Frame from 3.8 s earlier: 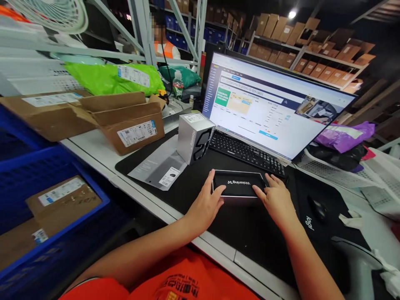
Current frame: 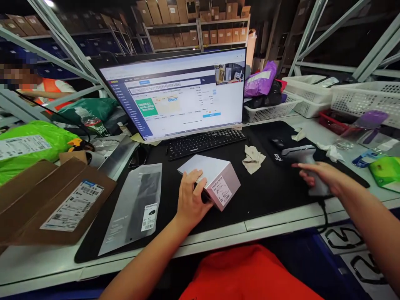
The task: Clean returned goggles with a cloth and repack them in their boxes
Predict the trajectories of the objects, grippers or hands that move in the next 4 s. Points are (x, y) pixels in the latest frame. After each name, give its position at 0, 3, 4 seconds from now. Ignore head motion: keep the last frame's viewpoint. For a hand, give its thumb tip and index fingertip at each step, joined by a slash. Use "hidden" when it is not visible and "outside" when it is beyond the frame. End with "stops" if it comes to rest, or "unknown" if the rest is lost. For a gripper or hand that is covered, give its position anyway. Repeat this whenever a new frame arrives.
silver goggles box sleeve: (211, 178) (217, 171) (218, 184)
gray barcode scanner: (308, 165) (168, 218) (315, 163)
left hand: (213, 194)/(208, 180) (214, 189)/(216, 183) (225, 203)/(232, 198)
right hand: (297, 161)/(295, 171) (136, 240)/(158, 234) (291, 158)/(292, 145)

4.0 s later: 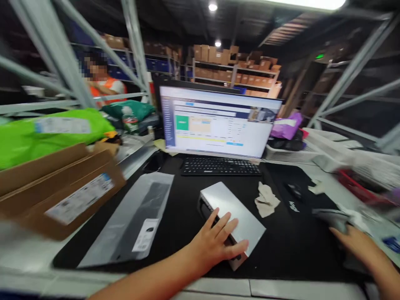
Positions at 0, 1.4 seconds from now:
right hand: (316, 216)/(316, 200) (287, 189)/(288, 183)

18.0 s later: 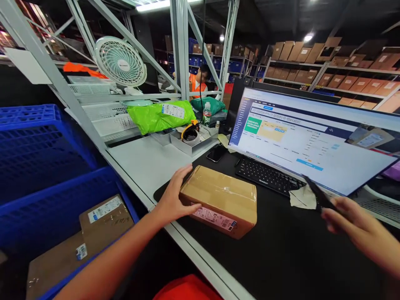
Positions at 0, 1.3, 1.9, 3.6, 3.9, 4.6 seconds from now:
black utility knife: (320, 196) (294, 191) (229, 162) (261, 195) (254, 187) (239, 173)
left hand: (200, 203)/(194, 170) (219, 196)/(213, 188) (223, 218)/(217, 191) (221, 202)/(204, 187) (221, 197)/(213, 191) (224, 200)/(211, 196)
right hand: (327, 208)/(327, 210) (303, 196)/(297, 190) (223, 179)/(230, 159) (276, 196)/(257, 194) unknown

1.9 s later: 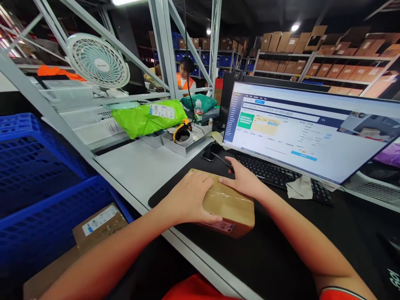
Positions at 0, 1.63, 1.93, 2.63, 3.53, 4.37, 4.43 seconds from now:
small taped cardboard box: (219, 203) (220, 201) (220, 201) (221, 202) (215, 208) (209, 202) (207, 204)
black utility knife: (223, 162) (258, 193) (250, 186) (234, 172) (239, 166) (271, 208) (268, 207)
left hand: (220, 221)/(213, 193) (217, 205)/(199, 190) (217, 199)/(209, 193) (220, 201)/(206, 199) (207, 253)/(210, 223) (214, 179)/(217, 173) (212, 179)/(216, 173)
right hand: (219, 180)/(225, 157) (273, 194)/(253, 192) unknown

